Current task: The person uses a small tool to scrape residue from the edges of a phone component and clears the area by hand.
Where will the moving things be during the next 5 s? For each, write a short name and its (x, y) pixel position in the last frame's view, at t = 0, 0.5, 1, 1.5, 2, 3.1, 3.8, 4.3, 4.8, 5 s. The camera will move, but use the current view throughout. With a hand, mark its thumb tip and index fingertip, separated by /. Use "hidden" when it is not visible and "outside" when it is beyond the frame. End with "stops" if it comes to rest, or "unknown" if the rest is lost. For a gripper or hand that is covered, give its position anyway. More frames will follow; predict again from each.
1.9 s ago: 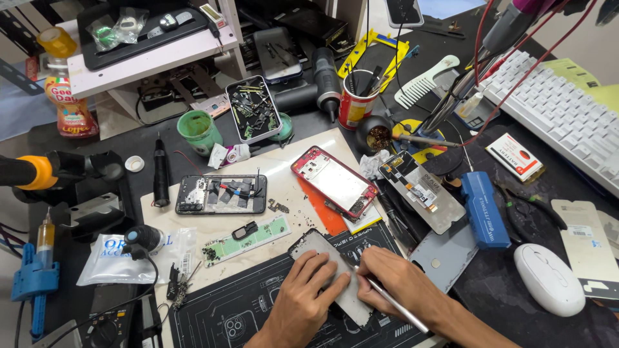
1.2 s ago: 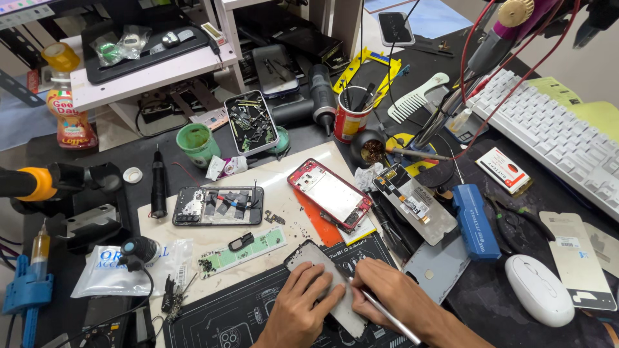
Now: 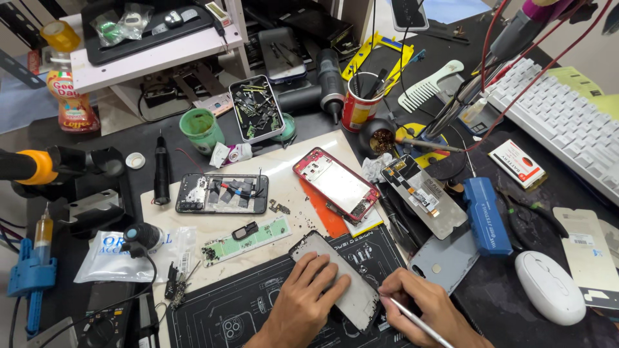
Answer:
silver craft knife: (416, 320) (409, 326) (412, 329) (411, 330) (409, 327) (395, 311) (386, 295) (391, 301) stops
right hand: (386, 304)/(388, 294) (380, 308)/(382, 294) (385, 312)/(390, 301) (385, 315)/(389, 302) (378, 312)/(385, 298) (362, 293)/(366, 280) (354, 281)/(357, 268) (371, 288)/(343, 261) (371, 283)/(348, 254) (373, 287)/(348, 261)

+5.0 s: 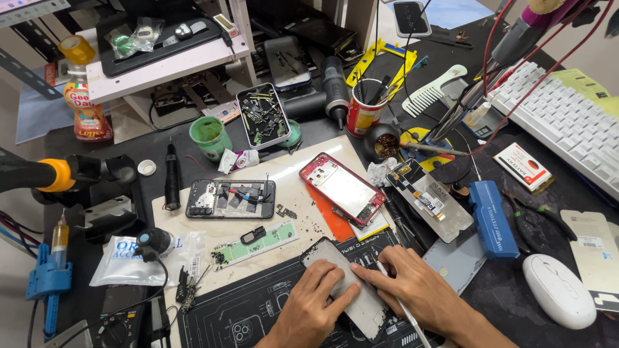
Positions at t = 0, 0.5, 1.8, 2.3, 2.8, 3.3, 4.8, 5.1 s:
grey phone screen panel: (347, 287) (349, 288) (356, 291) (357, 293) (365, 299) stops
silver craft knife: (403, 306) (409, 311) (416, 308) (423, 297) (416, 310) (407, 319) (403, 301) (415, 312)
right hand: (381, 292)/(356, 265) (390, 304)/(365, 277) (390, 291)/(395, 281) (398, 278)/(407, 274) (381, 290)/(384, 283) (375, 299)/(382, 291) (371, 283)/(372, 266) (381, 293)/(385, 282)

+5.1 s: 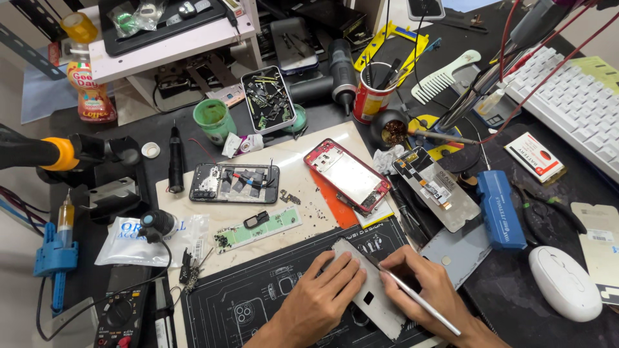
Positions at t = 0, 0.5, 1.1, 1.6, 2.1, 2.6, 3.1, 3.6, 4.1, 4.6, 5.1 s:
silver craft knife: (418, 299) (407, 312) (407, 307) (406, 308) (403, 303) (404, 297) (403, 293) (402, 289) (401, 290) (419, 287) (412, 307)
right hand: (384, 280)/(388, 269) (376, 286)/(383, 278) (375, 283)/(381, 273) (371, 280)/(382, 277) (371, 279)/(382, 272) (370, 278)/(378, 271) (367, 276)/(378, 268) (367, 273)/(376, 265) (364, 273)/(375, 267) (387, 270)/(391, 261) (385, 291)/(389, 278)

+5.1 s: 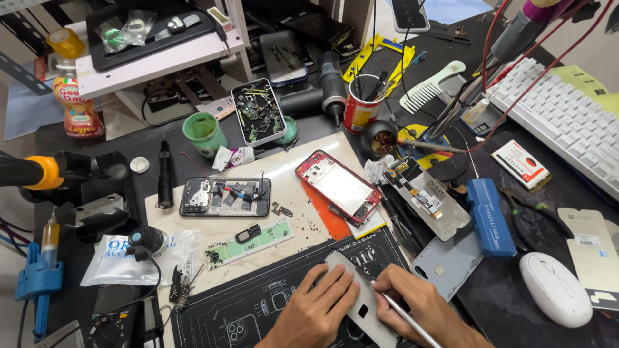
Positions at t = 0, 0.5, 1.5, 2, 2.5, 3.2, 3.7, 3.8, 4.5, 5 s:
silver craft knife: (407, 317) (406, 314) (402, 320) (401, 320) (400, 319) (403, 318) (401, 317) (403, 316) (402, 313) (395, 304)
right hand: (381, 302)/(384, 288) (385, 298)/(380, 283) (374, 303)/(378, 293) (375, 305)/(380, 295) (374, 302)/(378, 293) (373, 300)/(379, 289) (374, 299)/(379, 288) (373, 296)/(379, 287) (369, 293)/(381, 288) (362, 286)/(372, 277)

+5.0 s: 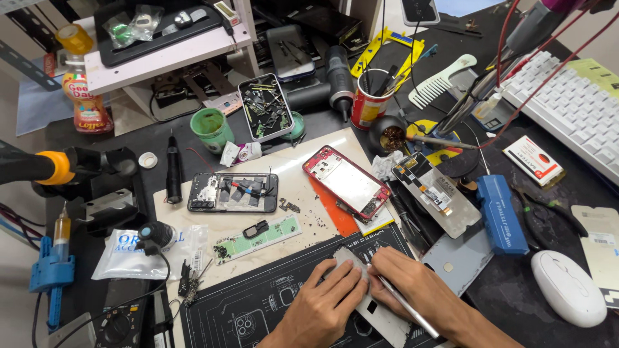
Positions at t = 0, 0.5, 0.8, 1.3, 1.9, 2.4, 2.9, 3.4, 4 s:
silver craft knife: (403, 303) (400, 299) (397, 294) (397, 293) (403, 295) (410, 292) (417, 308) (416, 316) (416, 318)
right hand: (371, 283)/(380, 275) (366, 280)/(375, 273) (364, 275)/(373, 268) (365, 273)/(372, 266) (368, 279)/(376, 268) (375, 276)/(377, 265) (396, 289)/(403, 279) (391, 301)/(393, 290) (384, 296)/(390, 286)

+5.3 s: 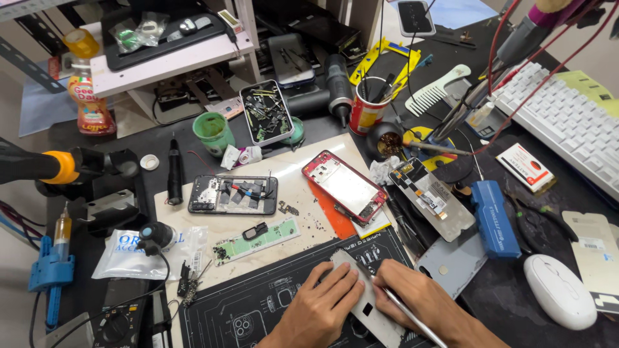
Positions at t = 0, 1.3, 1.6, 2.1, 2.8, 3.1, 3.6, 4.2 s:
silver craft knife: (411, 316) (410, 314) (410, 314) (410, 312) (413, 316) (415, 278) (401, 286) (411, 275)
left hand: (347, 301)/(357, 283) (348, 299)/(357, 282) (347, 298)/(356, 282) (346, 299)/(355, 282) (348, 300)/(357, 283) (347, 305)/(362, 284) (356, 311)/(369, 292) (350, 302)/(364, 289)
right hand: (376, 299)/(383, 288) (377, 296)/(385, 288) (377, 299)/(383, 286) (378, 295)/(383, 285) (376, 293)/(383, 285) (383, 258)/(378, 250) (374, 269)/(380, 265) (379, 256)/(394, 256)

